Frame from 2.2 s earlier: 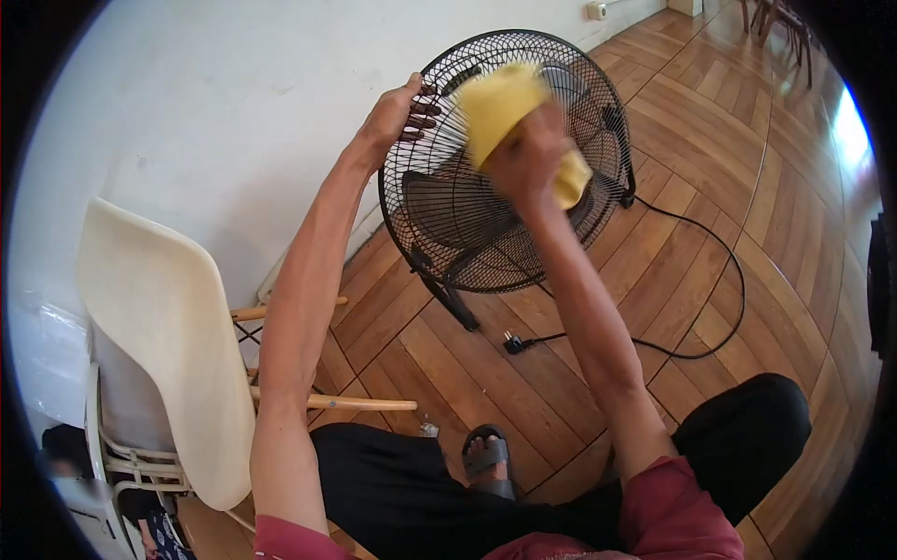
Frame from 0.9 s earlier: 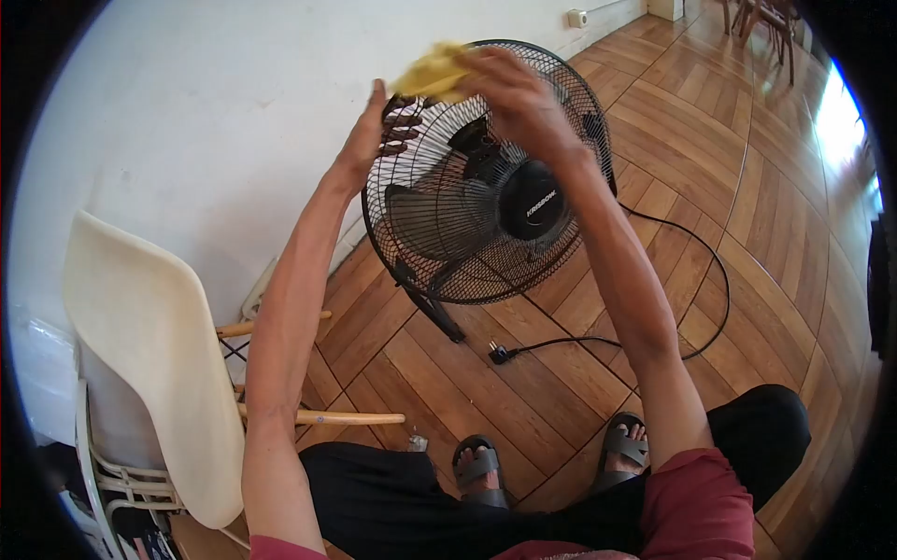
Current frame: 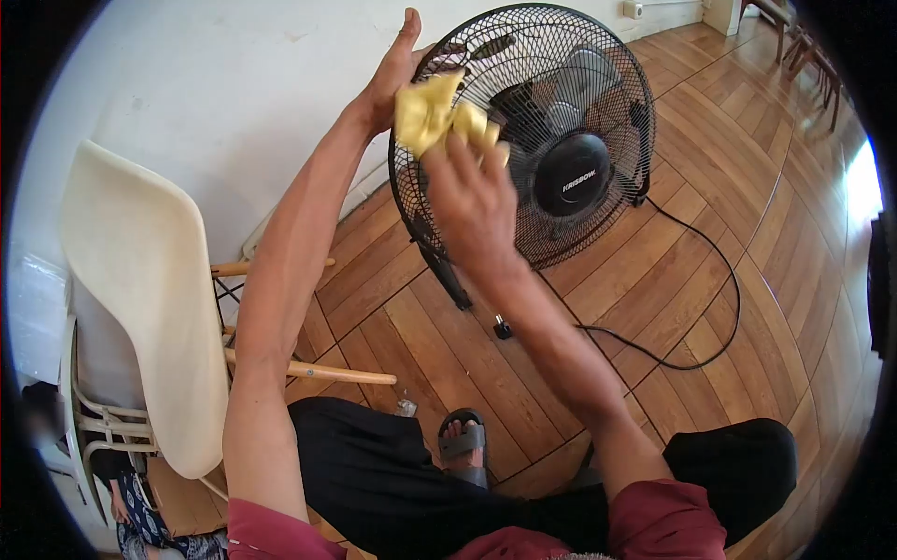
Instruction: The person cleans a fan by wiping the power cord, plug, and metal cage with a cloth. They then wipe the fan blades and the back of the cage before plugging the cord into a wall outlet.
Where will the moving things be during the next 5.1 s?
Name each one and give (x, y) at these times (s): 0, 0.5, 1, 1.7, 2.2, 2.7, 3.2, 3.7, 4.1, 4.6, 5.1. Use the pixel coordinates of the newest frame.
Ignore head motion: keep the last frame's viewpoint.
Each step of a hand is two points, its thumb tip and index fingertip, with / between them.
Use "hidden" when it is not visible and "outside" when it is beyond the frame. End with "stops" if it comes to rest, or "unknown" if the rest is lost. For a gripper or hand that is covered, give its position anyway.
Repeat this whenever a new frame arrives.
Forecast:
yellow cloth: (442, 118) (488, 123) (499, 198) (616, 220) (612, 219) (627, 141) (654, 228) (658, 171) (599, 262) (572, 248) (587, 248)
black metal floor fan: (524, 140) (518, 152) (521, 160) (537, 153) stops
left hand: (411, 15)/(466, 55) (405, 10)/(471, 52) (442, 21)/(472, 53) (453, 32)/(466, 58) (448, 34)/(471, 60) (442, 35)/(461, 56) stops
right hand: (452, 164)/(446, 142) (464, 90)/(480, 45) (500, 216)/(507, 196) (598, 216)/(620, 203) (586, 227)/(607, 217) (649, 122)/(660, 102) (651, 221)/(650, 205) (661, 170)/(655, 164) (597, 252)/(610, 244) (567, 247)/(582, 233) (560, 250)/(578, 237)

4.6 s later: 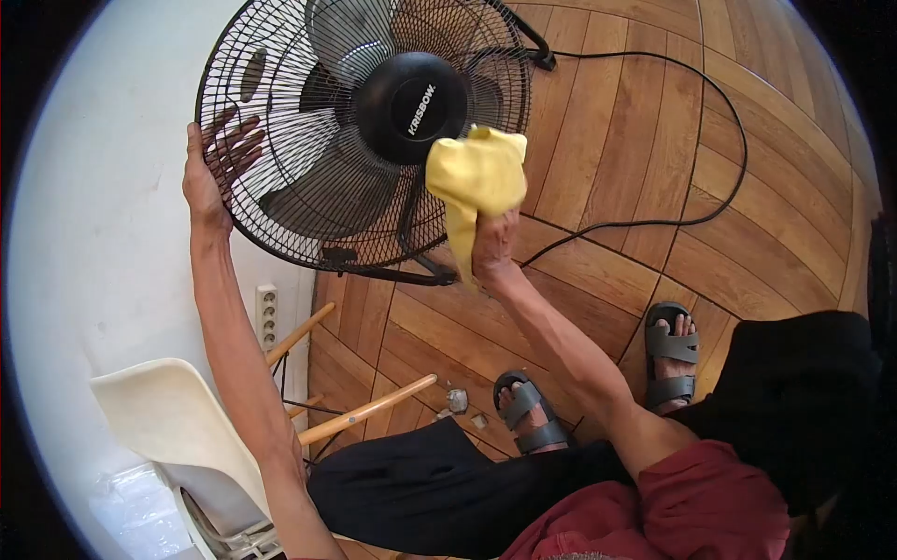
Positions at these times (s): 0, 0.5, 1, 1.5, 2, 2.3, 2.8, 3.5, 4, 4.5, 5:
yellow cloth: (476, 179) (499, 164) (378, 79) (366, 26) (351, 68) (286, 137) (437, 23) (355, 61) (414, 92) (375, 134) (389, 170)
black metal floor fan: (367, 116) (367, 116) (360, 117) (355, 118) (341, 123) (331, 132) (336, 139) (351, 123) (357, 113) (361, 118) (364, 119)
right hand: (471, 181)/(474, 157) (472, 186)/(478, 161) (355, 143)/(339, 116) (283, 95)/(283, 54) (317, 129)/(307, 110) (272, 132)/(268, 115) (430, 6)/outside (345, 114)/(369, 89) (398, 48)/(405, 25) (373, 155)/(383, 160) (394, 212)/(402, 208)

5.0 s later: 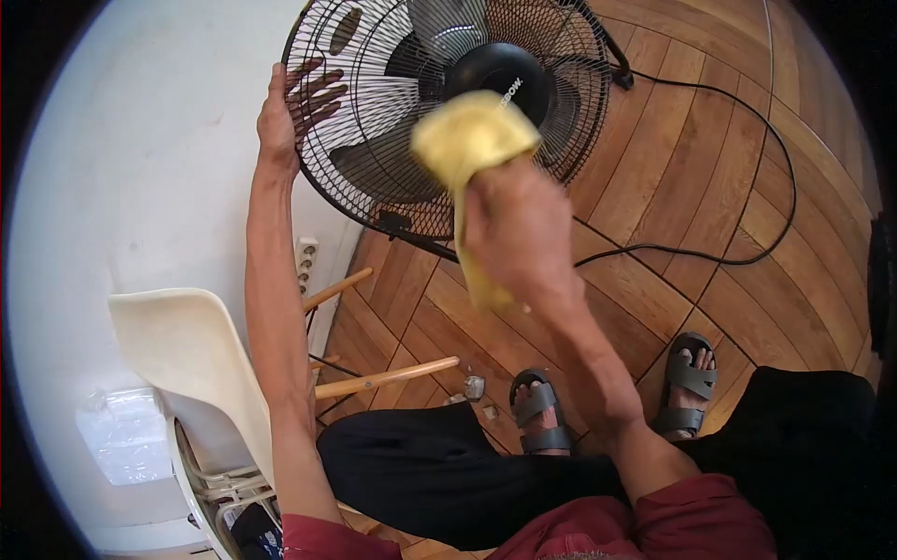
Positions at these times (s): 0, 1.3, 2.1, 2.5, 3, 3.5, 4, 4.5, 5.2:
yellow cloth: (474, 147) (485, 101) (350, 16) (582, 151) (573, 56) (489, 60) (443, 116) (465, 68) (618, 164)
left hand: (275, 65)/(322, 62) (275, 66)/(323, 63) (274, 65)/(320, 62) (275, 66)/(322, 61) (277, 67)/(323, 66) (276, 68)/(322, 65) (274, 65)/(322, 63) (276, 66)/(321, 64) (438, 87)/(329, 27)
right hand: (472, 187)/(478, 185) (459, 139)/(465, 118) (385, 12)/outside (547, 153)/(561, 138) (535, 74)/(547, 66) (460, 96)/(471, 86) (405, 166)/(412, 166) (427, 103)/(446, 108) (627, 138)/(615, 133)

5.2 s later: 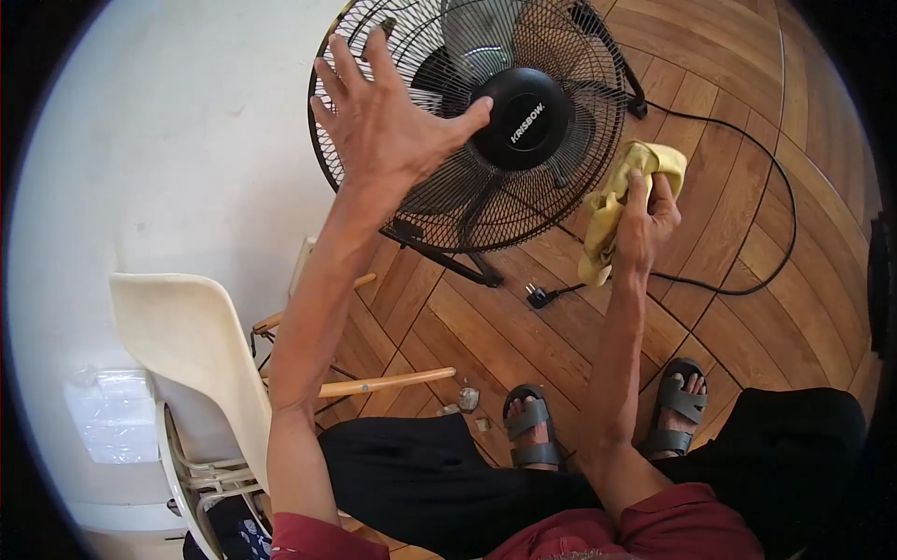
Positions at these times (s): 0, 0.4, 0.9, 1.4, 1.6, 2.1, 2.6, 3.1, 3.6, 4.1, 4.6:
yellow cloth: (628, 193) (614, 194) (610, 199) (605, 203) (601, 204) (608, 204) (605, 206) (607, 205) (615, 204) (623, 214) (604, 212)
left hand: (467, 105)/(369, 35) (461, 101)/(385, 27) (461, 103)/(452, 83) (467, 105)/(467, 94) (472, 102)/(467, 96) (466, 95)/(459, 97) (474, 99)/(462, 96) (461, 82)/(455, 83) (513, 152)/(509, 148) (463, 373)/(465, 366) (479, 375)/(468, 359)
right hand: (638, 169)/(627, 164) (616, 174)/(610, 173) (611, 181)/(607, 181) (606, 184)/(602, 186) (603, 185)/(599, 188) (608, 185)/(605, 186) (605, 188)/(604, 190) (608, 188)/(608, 189) (617, 185)/(616, 187) (636, 185)/(629, 188) (651, 178)/(634, 171)

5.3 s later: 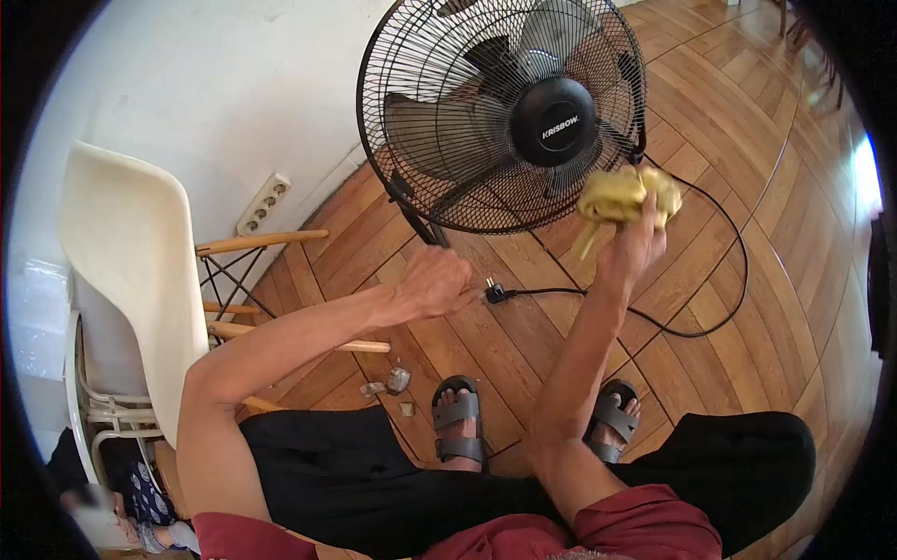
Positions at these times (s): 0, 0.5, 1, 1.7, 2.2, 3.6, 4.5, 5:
yellow cloth: (625, 199) (505, 149) (472, 90) (613, 32) (589, 1) (486, 70) (482, 123) (479, 151)
left hand: (466, 296)/(443, 290) outside (388, 2)/(416, 18) (379, 6)/(411, 19) (373, 7)/(415, 19) (378, 16)/(418, 34) unknown
right hand: (654, 190)/(648, 180) (485, 156)/(500, 144) (433, 118)/(431, 89) (557, 5)/outside outside (421, 152)/(410, 93) unknown

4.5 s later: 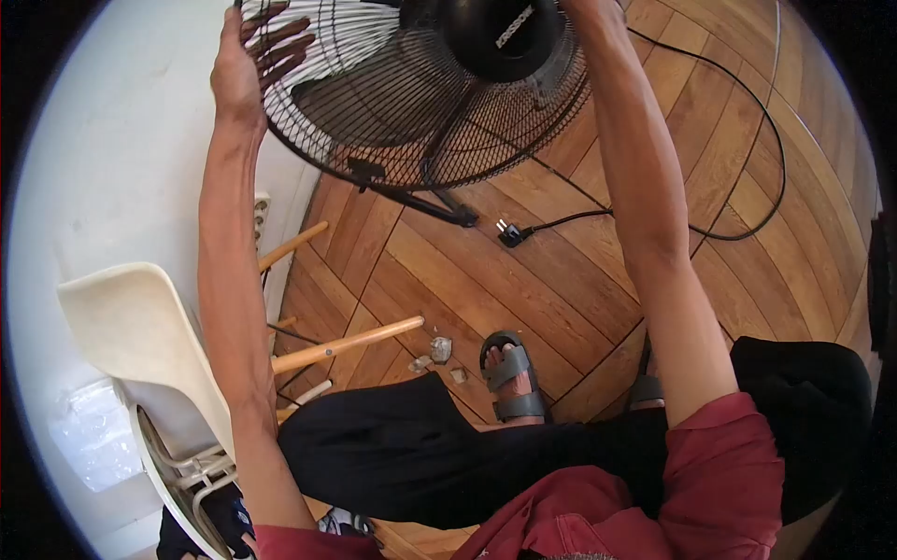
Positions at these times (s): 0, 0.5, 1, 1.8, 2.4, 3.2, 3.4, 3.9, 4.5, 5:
yellow cloth: (393, 73) (409, 106) (426, 172) (375, 198) outside (393, 27) outside outside (630, 12) (531, 54)
black metal floor fan: (414, 47) (398, 68) (382, 65) (363, 44) (375, 51) (372, 40) (393, 32) outside outside outside

